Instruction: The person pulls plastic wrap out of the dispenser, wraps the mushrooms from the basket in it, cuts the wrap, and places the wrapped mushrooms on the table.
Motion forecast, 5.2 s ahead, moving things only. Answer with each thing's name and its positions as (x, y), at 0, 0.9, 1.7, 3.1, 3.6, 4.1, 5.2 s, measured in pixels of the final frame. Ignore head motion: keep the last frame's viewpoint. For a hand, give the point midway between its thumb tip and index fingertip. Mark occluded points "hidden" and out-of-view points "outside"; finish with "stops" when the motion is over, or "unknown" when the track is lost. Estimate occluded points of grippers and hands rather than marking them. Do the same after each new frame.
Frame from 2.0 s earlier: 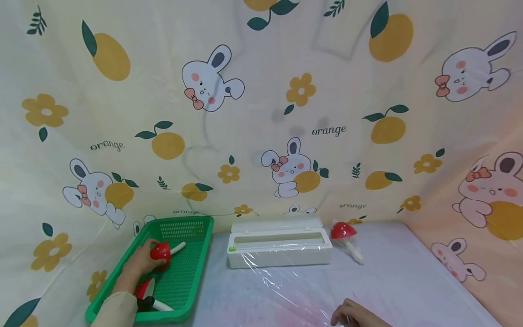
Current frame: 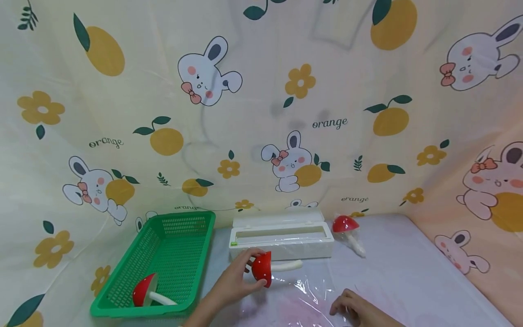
red and white toy mushroom: (269, 268) (286, 284) (287, 285) (287, 285) (287, 285) (287, 285) (286, 280)
clear plastic wrap sheet: (292, 292) (292, 292) (292, 292) (293, 292) (292, 279) (292, 276) (289, 274)
left hand: (272, 267) (289, 286) (276, 293) (253, 299) (260, 276) (272, 269) (280, 281)
right hand: (339, 321) (339, 320) (345, 323) (343, 303) (334, 279) (323, 269) (307, 284)

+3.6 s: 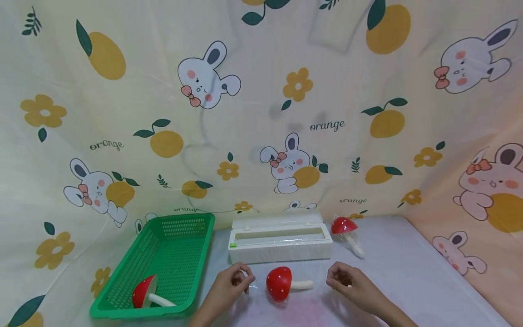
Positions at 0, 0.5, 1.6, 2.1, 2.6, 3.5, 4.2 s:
red and white toy mushroom: (284, 284) (284, 284) (285, 281) (284, 279) (285, 275) (281, 263) (279, 256)
clear plastic wrap sheet: (290, 280) (290, 277) (288, 275) (288, 273) (289, 270) (289, 259) (286, 253)
left hand: (259, 277) (271, 270) (279, 282) (282, 281) (284, 274) (280, 259) (276, 256)
right hand: (333, 280) (322, 270) (306, 285) (306, 283) (308, 279) (308, 270) (306, 260)

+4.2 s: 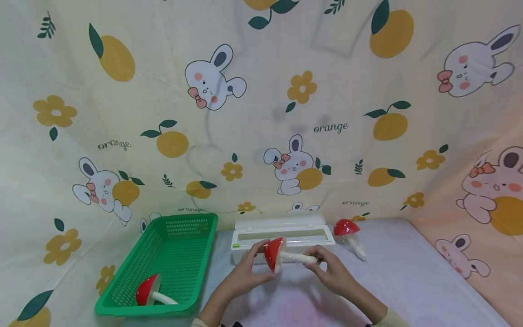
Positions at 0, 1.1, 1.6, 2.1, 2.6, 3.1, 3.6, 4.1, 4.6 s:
red and white toy mushroom: (282, 256) (278, 235) (276, 227) (277, 216) (276, 208) (274, 202) (275, 203) (276, 230) (275, 249)
clear plastic wrap sheet: (289, 253) (287, 238) (287, 230) (288, 225) (288, 219) (287, 216) (287, 216) (287, 232) (286, 249)
left hand: (279, 256) (276, 235) (277, 223) (277, 214) (275, 206) (274, 201) (274, 202) (273, 228) (273, 244)
right hand: (308, 261) (307, 241) (307, 230) (307, 220) (307, 212) (307, 206) (308, 207) (307, 232) (305, 251)

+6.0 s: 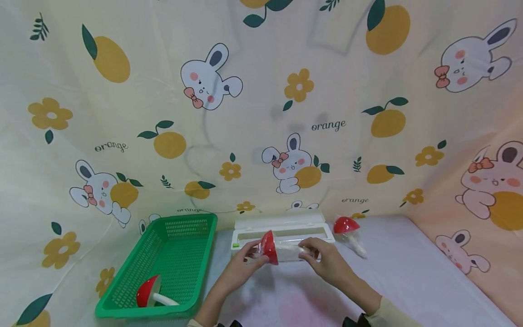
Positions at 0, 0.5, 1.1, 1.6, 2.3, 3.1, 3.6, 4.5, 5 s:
red and white toy mushroom: (276, 249) (274, 238) (273, 223) (273, 218) (273, 239) (274, 255) (275, 263) (277, 268) (276, 270)
clear plastic wrap sheet: (284, 249) (283, 240) (283, 228) (283, 224) (280, 240) (280, 254) (282, 261) (283, 267) (282, 268)
left hand: (270, 248) (269, 239) (268, 224) (267, 217) (266, 235) (268, 251) (271, 258) (274, 270) (271, 270)
right hand: (304, 252) (301, 243) (300, 226) (300, 217) (297, 240) (301, 261) (302, 268) (304, 272) (304, 272)

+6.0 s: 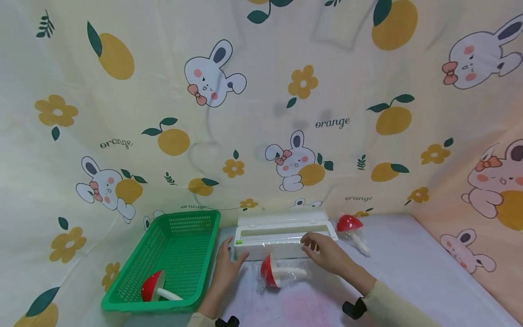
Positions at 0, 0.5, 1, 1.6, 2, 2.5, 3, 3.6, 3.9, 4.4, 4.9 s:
right hand: (306, 247) (303, 235) (297, 229) (273, 231) (261, 235) (250, 239) (246, 242) (245, 243) (246, 243) (249, 243) (256, 243)

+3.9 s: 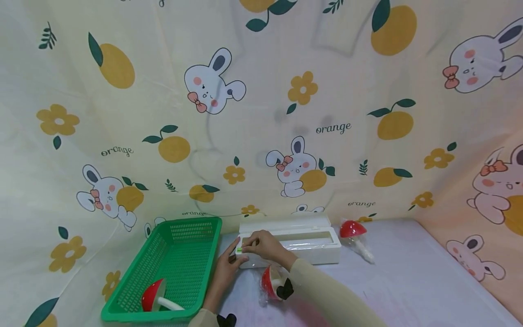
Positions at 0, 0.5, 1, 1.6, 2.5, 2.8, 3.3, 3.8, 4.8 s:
small green cutter slider: (239, 250) (242, 249) (249, 249) (274, 246) (313, 244) (317, 244) (329, 243) (330, 243) (335, 243)
right hand: (247, 250) (251, 250) (257, 249) (281, 248) (319, 245) (326, 244) (337, 243) (339, 244) (343, 243)

